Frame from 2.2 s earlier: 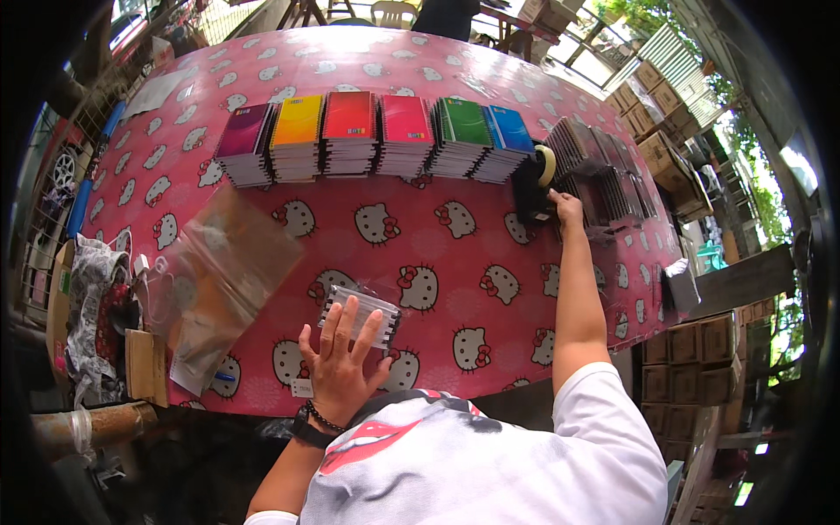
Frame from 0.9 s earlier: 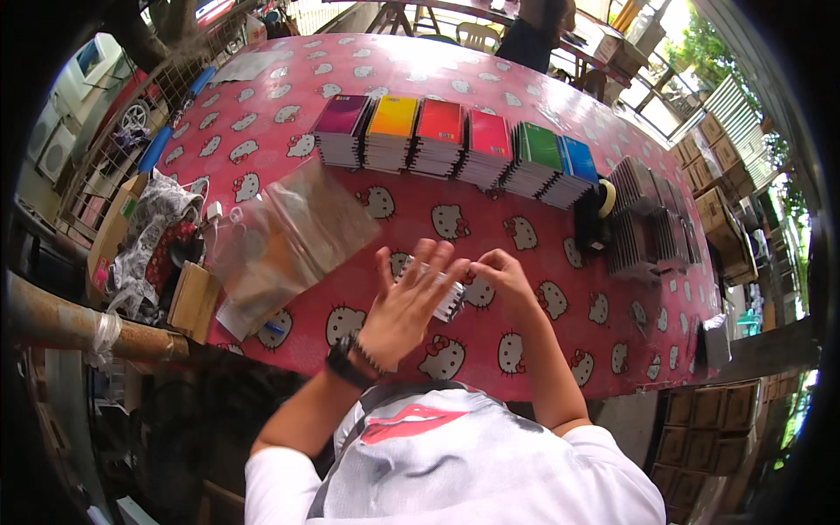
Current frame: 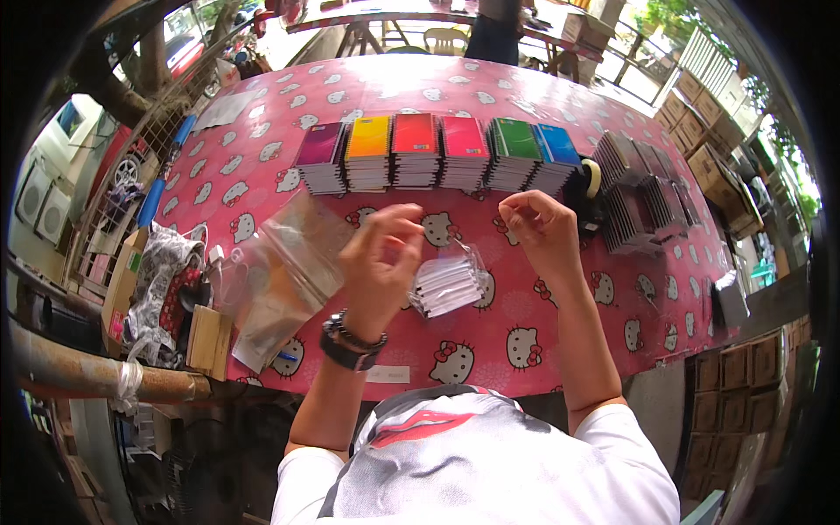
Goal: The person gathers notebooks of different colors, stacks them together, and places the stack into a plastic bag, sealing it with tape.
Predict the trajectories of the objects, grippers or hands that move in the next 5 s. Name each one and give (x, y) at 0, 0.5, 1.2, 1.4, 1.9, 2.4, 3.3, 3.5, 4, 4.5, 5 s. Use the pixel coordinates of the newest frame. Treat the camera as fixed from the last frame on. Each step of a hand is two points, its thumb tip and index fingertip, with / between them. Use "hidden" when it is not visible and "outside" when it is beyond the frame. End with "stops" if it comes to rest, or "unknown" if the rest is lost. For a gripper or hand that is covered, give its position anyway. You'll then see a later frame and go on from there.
left hand: (424, 254)/(396, 196) (432, 315)/(405, 244) (430, 312)/(424, 304) (430, 317)/(425, 311) (403, 340)/(420, 302) (420, 336)/(445, 298) (440, 340)/(454, 292) (430, 348)/(454, 296) (429, 336)/(440, 291) (439, 315)/(409, 248) (444, 306)/(443, 280)
right hand: (491, 222)/(494, 213) (481, 253)/(488, 236) (460, 226)/(465, 223) (490, 283)/(474, 271) (480, 328)/(439, 312) (462, 245)/(451, 247) (580, 234)/(580, 241) (500, 234)/(502, 245) (472, 284)/(484, 266) (444, 265)/(437, 256) (448, 309)/(447, 284)

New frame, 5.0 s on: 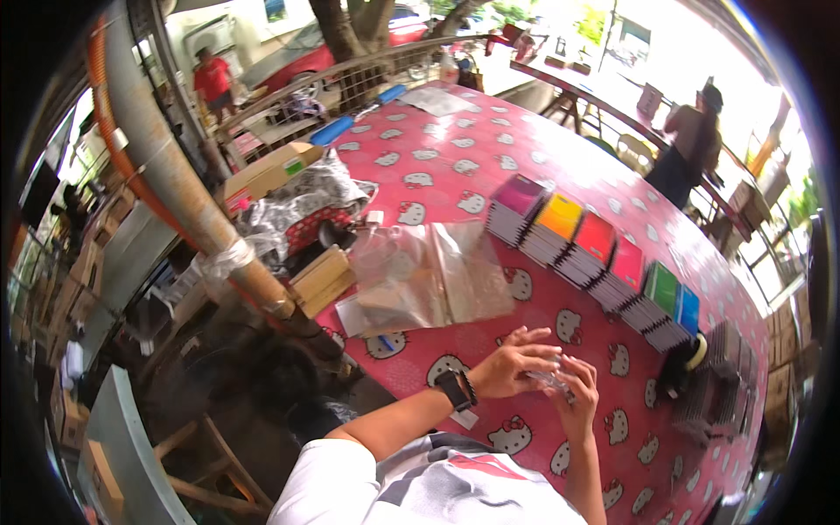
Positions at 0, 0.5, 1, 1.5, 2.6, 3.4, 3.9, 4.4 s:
plastic-wrapped notebook pack: (551, 383) (544, 379) (541, 376) (545, 376) (540, 375) (533, 374) (646, 385) (716, 389)
left hand: (540, 387)/(554, 367) (548, 365)/(555, 325) (538, 419)/(556, 381) (539, 423)/(564, 384) (532, 421)/(563, 379) (527, 390)/(567, 349) (552, 355)/(551, 327) (468, 334)/(469, 322)
right hand: (541, 391)/(555, 372) (554, 366)/(565, 358) (660, 361)/(665, 357) (694, 373)/(689, 379) (549, 369)/(565, 362) (551, 374)/(555, 371) (620, 405)/(661, 395) (677, 345)/(688, 331)

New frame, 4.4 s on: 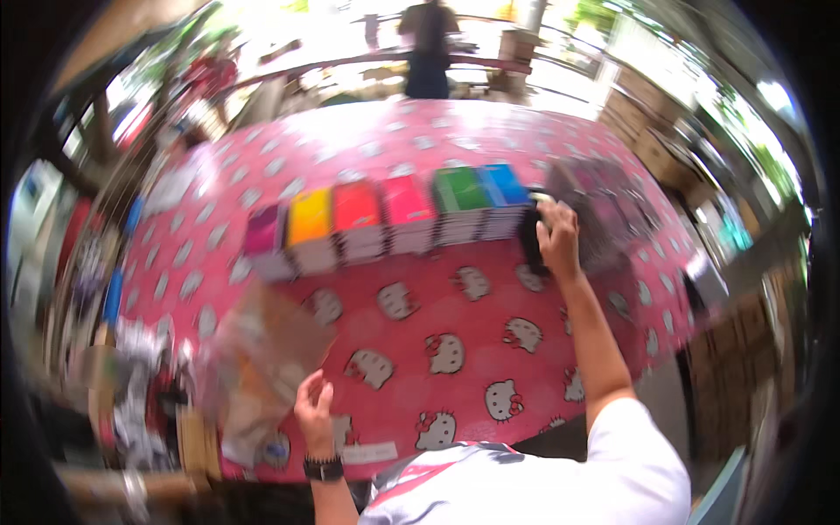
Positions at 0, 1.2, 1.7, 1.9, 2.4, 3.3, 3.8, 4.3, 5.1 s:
clear plastic wrapper: (269, 357) (348, 237) (382, 343) (396, 349) (412, 350) (378, 366) (381, 363) (397, 361) (397, 361)
purple spiral notebook: (264, 230) (264, 230) (264, 230) (264, 230) (264, 230) (264, 230) (283, 216) (397, 369) (393, 367)
yellow spiral notebook: (310, 215) (310, 215) (310, 215) (310, 215) (310, 215) (310, 215) (310, 215) (333, 208) (392, 378)
left hand: (332, 383)/(325, 371) (287, 398)/(263, 376) (366, 365)/(354, 344) (350, 367)/(339, 353) (388, 372)/(374, 345) (403, 376)/(403, 366) (401, 375)/(385, 357) (387, 367)/(376, 358) (382, 368)/(375, 362)
right hand: (539, 230)/(540, 211) (398, 251)/(390, 254) (393, 406)/(391, 391) (417, 372)/(420, 352) (432, 355)/(436, 326) (271, 262)/(258, 251) (273, 250)/(265, 244) (332, 236)/(330, 220) (395, 281)/(398, 270)

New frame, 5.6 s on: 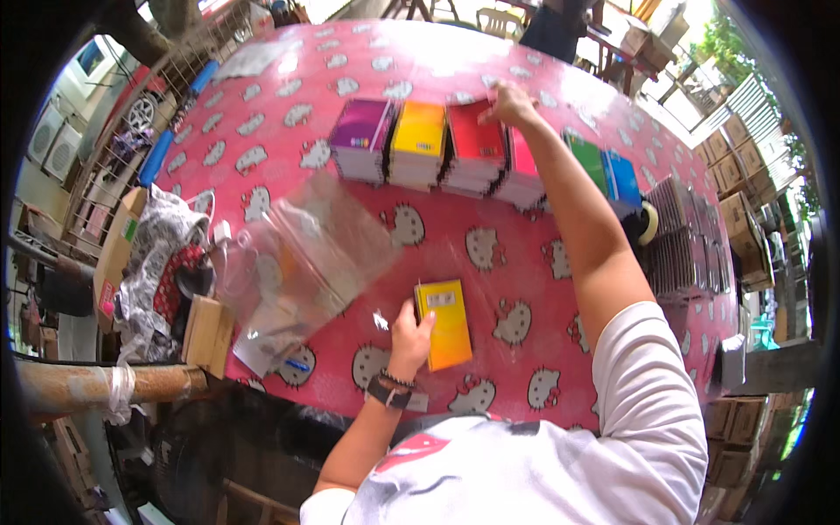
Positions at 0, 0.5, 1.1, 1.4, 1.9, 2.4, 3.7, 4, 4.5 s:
yellow spiral notebook: (445, 323) (425, 298) (424, 303) hidden hidden hidden hidden hidden hidden
red spiral notebook: (475, 130) (452, 326) (458, 322) (450, 324) (460, 314) (451, 291) (459, 330) (439, 339) hidden
pink spiral notebook: (524, 152) (524, 152) (540, 149) (538, 142) (452, 331) (451, 320) (452, 285) (435, 278) hidden
green spiral notebook: (587, 161) (587, 161) (587, 161) (587, 161) (587, 161) (586, 160) (476, 320) (459, 319) (486, 337)
blue spiral notebook: (622, 180) (622, 180) (622, 180) (622, 180) (622, 180) (622, 180) (639, 187) (574, 248) (454, 325)
left hand: (441, 310)/(436, 301) (412, 291)/(431, 288) (437, 307)/(429, 302) (437, 306)/(430, 298) (441, 305)/(433, 290) (447, 314)/(435, 300) (463, 311)/(442, 288) (447, 307)/(429, 288) (451, 312)/(426, 279)
right hand: (501, 116)/(514, 87) (438, 282)/(452, 255) (537, 140)/(548, 123) (547, 126)/(556, 107) (426, 270)/(442, 251) (568, 184)/(568, 169) (650, 209)/(641, 191) (599, 226)/(590, 216) (502, 321)/(509, 296)

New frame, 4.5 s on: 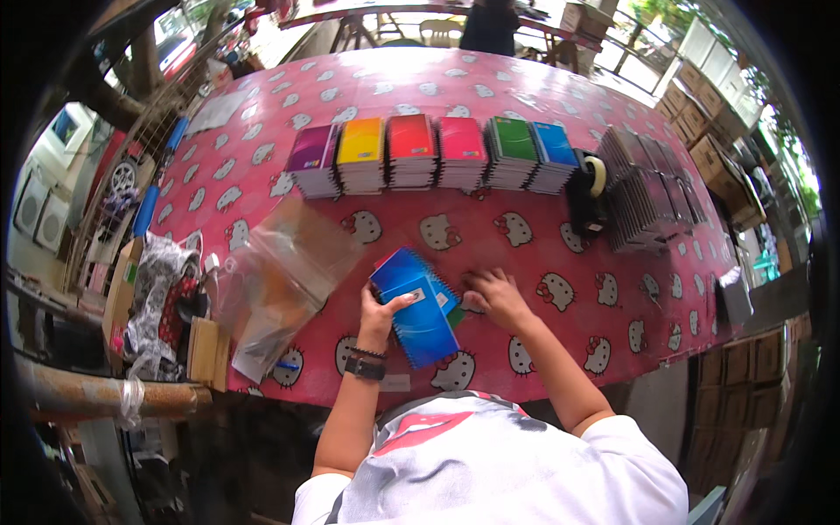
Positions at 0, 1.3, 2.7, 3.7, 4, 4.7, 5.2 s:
blue spiral notebook: (416, 307) (459, 292) (437, 285) stops
left hand: (411, 297)/(387, 275) (455, 332)/(437, 277) (429, 291)/(420, 281) (440, 298)/(403, 284) (419, 300)/(378, 283) (440, 324)/(438, 303) (421, 310)/(421, 284)
right hand: (466, 298)/(468, 275) (454, 337)/(471, 271) (454, 319)/(439, 299) (440, 300)/(460, 259) (437, 299)/(439, 261) (420, 285)/(430, 285) (436, 288)/(431, 282)

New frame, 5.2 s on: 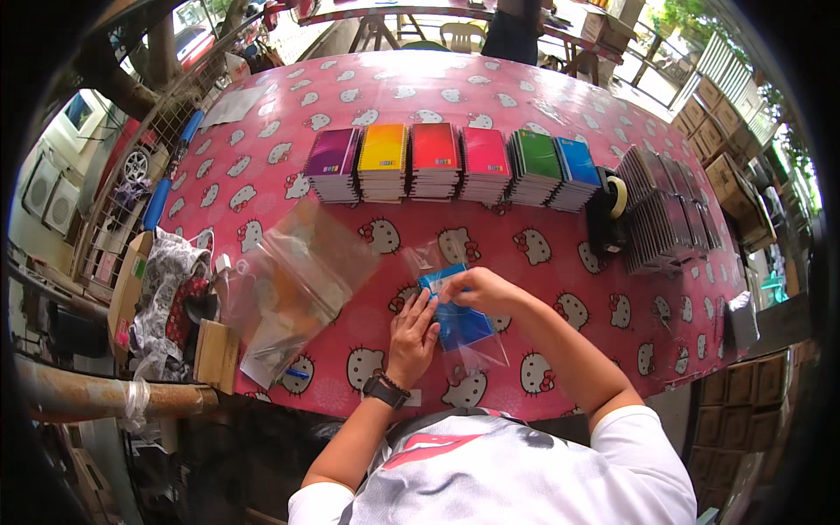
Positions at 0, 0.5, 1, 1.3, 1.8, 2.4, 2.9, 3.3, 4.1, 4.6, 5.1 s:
clear plastic wrapper: (455, 310) (450, 308) (452, 306) (453, 306) (454, 308) (456, 310) (452, 304) (452, 286) (449, 299) (461, 300) (453, 300)
blue spiral notebook: (455, 307) (451, 309) (455, 305) (456, 305) (456, 306) (454, 307) (453, 304) (447, 281) (446, 298) (458, 298) (453, 303)
left hand: (435, 325)/(436, 299) (451, 328)/(442, 289) (461, 324)/(454, 283) unknown
right hand: (451, 303)/(446, 297) (455, 347)/(443, 274) (542, 264)/(552, 234) (624, 224)/(630, 233) (628, 246)/(624, 252) (440, 303)/(465, 297) (491, 315)/(486, 293) (467, 327)/(475, 272) (486, 346)/(454, 327) (621, 221)/(624, 221) (625, 250)/(624, 255)

